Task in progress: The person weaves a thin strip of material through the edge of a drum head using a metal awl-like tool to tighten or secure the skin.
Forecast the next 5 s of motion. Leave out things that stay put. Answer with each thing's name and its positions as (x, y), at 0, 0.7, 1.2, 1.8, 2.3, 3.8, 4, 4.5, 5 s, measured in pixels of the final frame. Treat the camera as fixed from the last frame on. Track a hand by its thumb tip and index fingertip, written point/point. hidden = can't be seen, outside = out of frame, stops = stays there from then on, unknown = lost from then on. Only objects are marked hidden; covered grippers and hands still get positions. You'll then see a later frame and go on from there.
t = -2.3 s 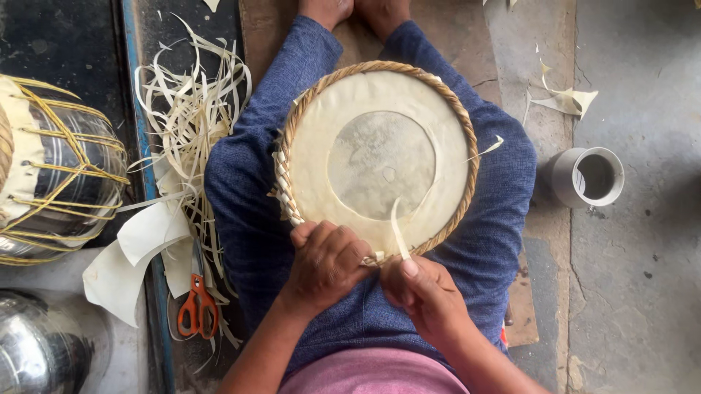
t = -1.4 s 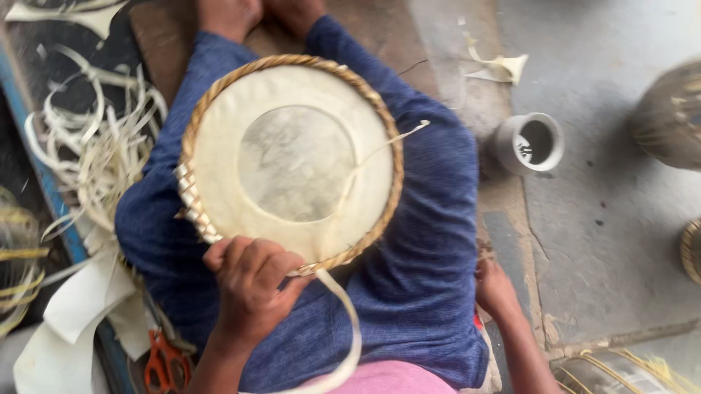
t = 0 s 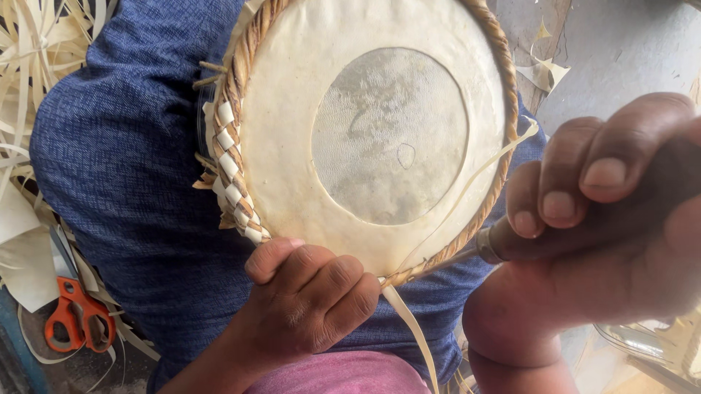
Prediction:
metal drum with cream skin and partly woven rim: (367, 137) (359, 138) (356, 133) (351, 151) (350, 142) (382, 122) (384, 125) (418, 134) (466, 180)
metal awl with dark wooden handle: (570, 219) (506, 228) (460, 224) (408, 219) hidden (494, 325) (471, 314) (386, 298) (390, 326)
thin cream hide strip with knobbed tip: (473, 178) (473, 178) (473, 178) (473, 178) (473, 178) (473, 178) (473, 178) (473, 178) (489, 306)
left hand: (370, 282)/(367, 286) (367, 281)/(367, 285) (365, 275)/(361, 287) (370, 278)/(360, 287) (372, 279)/(364, 276) (375, 279)/(379, 273) (382, 278)/(377, 274) (395, 272)/(388, 271) (438, 281)/(449, 279)
right hand: (622, 188)/(608, 163) (550, 175)/(525, 167) (506, 165)/(477, 167) (413, 117)/(378, 122) (402, 212)/(388, 196) (511, 368)/(493, 307) (479, 358)/(475, 308) (411, 328)/(378, 275) (443, 272)/(410, 259)

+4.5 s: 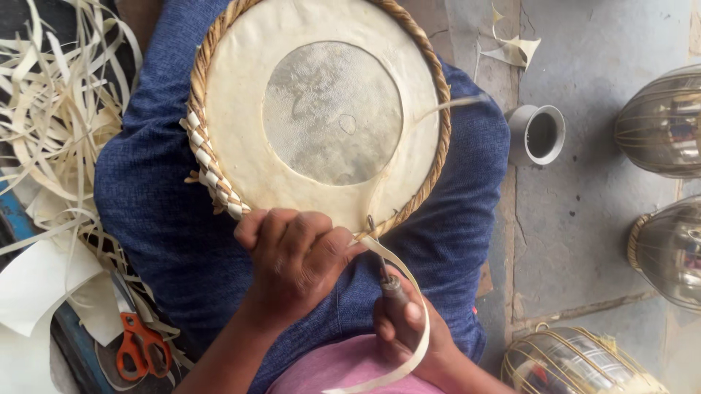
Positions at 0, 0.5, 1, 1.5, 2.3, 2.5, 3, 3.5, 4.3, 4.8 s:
metal drum with cream skin and partly woven rim: (320, 118) (349, 136) (371, 153) (388, 197) (379, 164) (371, 160) (372, 159) (373, 159) (338, 175) (342, 149)
metal awl with dark wooden handle: (391, 287) (400, 313) (400, 313) (400, 313) (377, 290) (376, 290) (394, 318) (440, 296) (502, 266) (502, 266)
thin cream hide strip with knobbed tip: (403, 137) (500, 281) (518, 336) (442, 275) (390, 186) (388, 183) (406, 211) (383, 257) (331, 249) (424, 308)
left hand: (364, 243)/(350, 238) (395, 239)/(400, 234) (393, 242)/(394, 234) (433, 313)/(412, 307) (359, 249)/(341, 246) (359, 245)/(341, 245) (374, 252)/(366, 250) (371, 252)/(351, 248) (328, 257)/(316, 255) (331, 238)/(336, 225)
right hand: (413, 306)/(381, 267) (432, 249)/(405, 247) (520, 349)/(501, 347) (421, 303)/(428, 282) (369, 323)/(354, 283) (367, 323)/(352, 284) (370, 319)/(356, 289) (455, 254)/(459, 238) (341, 287)/(329, 290) (526, 315)/(477, 321)

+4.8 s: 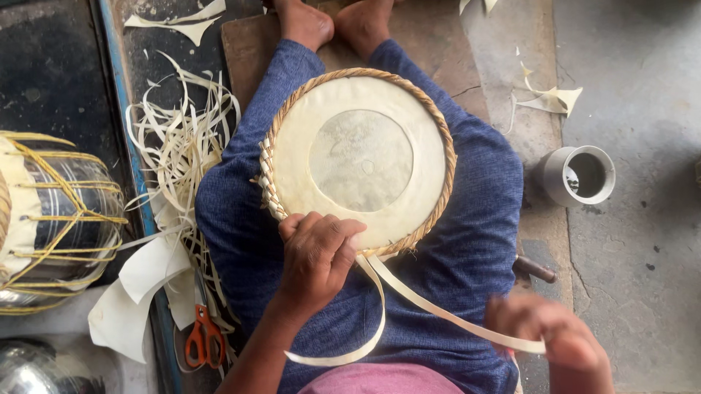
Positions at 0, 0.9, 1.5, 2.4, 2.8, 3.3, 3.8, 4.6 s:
metal drum with cream skin and partly woven rim: (358, 164) (376, 154) (392, 218) (383, 213) (371, 203) (361, 193) (355, 183) (356, 186)
metal awl with dark wooden handle: (530, 267) (530, 267) (527, 257) (469, 242) (434, 245) (433, 254) (455, 238) (418, 228)
thin cream hide strip with pointed tip: (375, 337) (375, 337) (333, 123) (303, 107) (297, 87) stops
thin cream hide strip with knobbed tip: (449, 317) (433, 317) (378, 112) (363, 114) (399, 168) stops
left hand: (359, 241)/(361, 229) (360, 248)/(362, 240) (371, 191)/(346, 206) (363, 172)/(346, 172) (385, 197)/(354, 167) (406, 213)/(364, 179) (410, 209)/(363, 178) (389, 185)/(352, 165)
right hand: (552, 323)/(508, 336) (470, 273)/(457, 273) (523, 268)/(533, 250) (491, 285)/(472, 230) (446, 276)/(448, 232) (449, 288)/(448, 242) (472, 257)/(464, 226) (432, 249)/(428, 210)

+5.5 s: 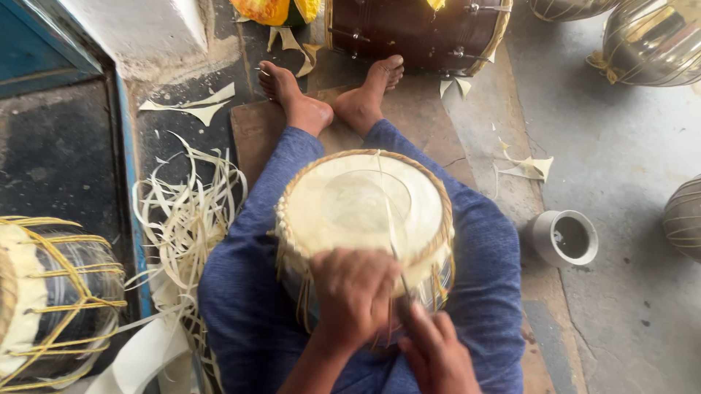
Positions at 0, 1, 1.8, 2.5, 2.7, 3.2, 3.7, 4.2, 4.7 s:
metal drum with cream skin and partly woven rim: (366, 235) (390, 253) (388, 251) (381, 244) (385, 245) (386, 230) (384, 250) (381, 253) (375, 257)
metal awl with dark wooden handle: (407, 304) (430, 345) (411, 326) (405, 319) (411, 329) (404, 338) (540, 361) hidden hidden
thin cream hide strip with pointed tip: hidden (438, 325) (369, 254) (367, 248) (383, 244) hidden hidden hidden (371, 260)
left hand: (393, 266)/(391, 265) (379, 280)/(369, 276) (392, 283)/(379, 279) (398, 271)/(387, 275) (408, 283)/(398, 278) (357, 215)/(357, 193) (366, 232)/(358, 222) (371, 249)/(360, 238) (368, 259)/(349, 236)
right hand: (402, 345)/(411, 304) (463, 357)/(460, 351) (421, 348)/(435, 306) (402, 364)/(411, 313) (407, 368)/(411, 314) (457, 339)/(467, 292) (527, 308)/(528, 288) (369, 264)/(385, 266) (402, 288)/(401, 287)

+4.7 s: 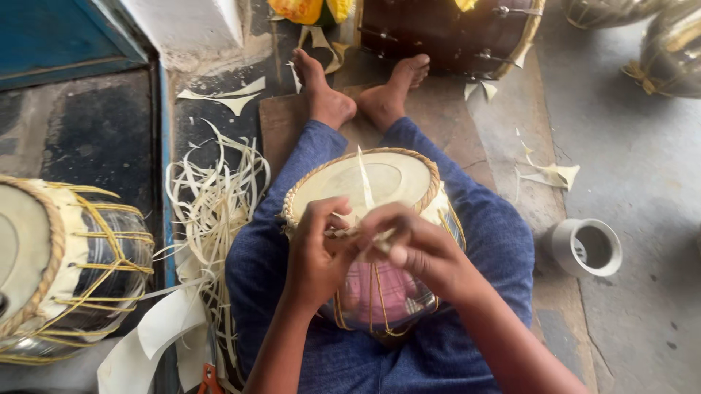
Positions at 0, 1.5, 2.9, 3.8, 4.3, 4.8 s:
metal drum with cream skin and partly woven rim: (372, 235) (385, 224) (351, 215) (358, 204) (363, 210) (363, 209)
metal awl with dark wooden handle: hidden (557, 338) (422, 268) (396, 243) (406, 282) (403, 316)
thin cream hide strip with pointed tip: (367, 233) (378, 346) stops
left hand: (366, 236)/(351, 214) (375, 202)/(360, 201) (392, 217)/(357, 207) (384, 224)/(371, 220) (382, 231)/(373, 221) (387, 284)/(381, 279)
right hand: (392, 259)/(392, 261) (559, 340)/(554, 310) (430, 292)/(432, 259) (415, 267)/(404, 234) (422, 304)/(410, 277) (406, 352)/(416, 315)

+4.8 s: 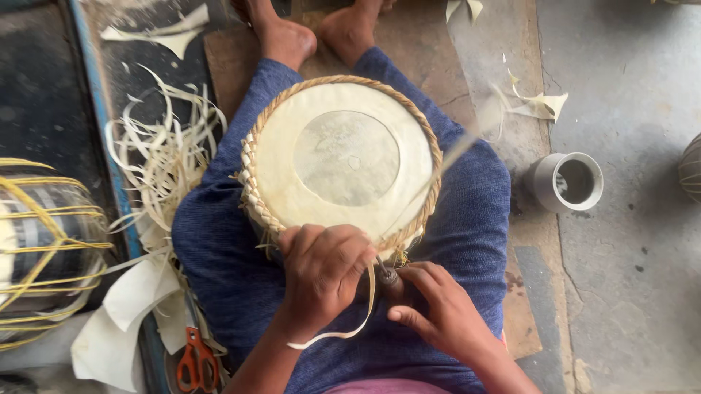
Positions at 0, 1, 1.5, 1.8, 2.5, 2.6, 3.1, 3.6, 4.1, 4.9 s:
metal drum with cream skin and partly woven rim: (342, 172) (357, 180) (380, 191) (380, 191) (363, 187) (361, 187) (355, 182) (347, 184) (366, 197) (354, 185)
metal awl with dark wooden handle: (389, 279) (417, 285) (410, 283) (407, 282) (401, 279) (400, 280) (406, 279) (506, 300) hidden hidden
thin cream hide strip with knobbed tip: (444, 166) (461, 338) (420, 270) (420, 279) (359, 218) (358, 218) (373, 204) (483, 248) (483, 248) (414, 251)
left hand: (371, 252)/(366, 247) (372, 259)/(368, 248) (452, 315)/(432, 280) (449, 304)/(445, 286) (372, 236)/(371, 230) (374, 237)/(371, 230) (400, 235)/(387, 224) (369, 176)/(358, 170) (371, 208)/(359, 189) (365, 210)/(366, 197)
right hand: (392, 313)/(403, 275) (523, 377)/(499, 387) (441, 303)/(440, 290) (445, 298)/(458, 260) (390, 311)/(412, 293) (389, 312)/(413, 294) (388, 306)/(407, 282) (472, 321)/(483, 287) (504, 253)/(513, 251) (454, 256)/(435, 271)

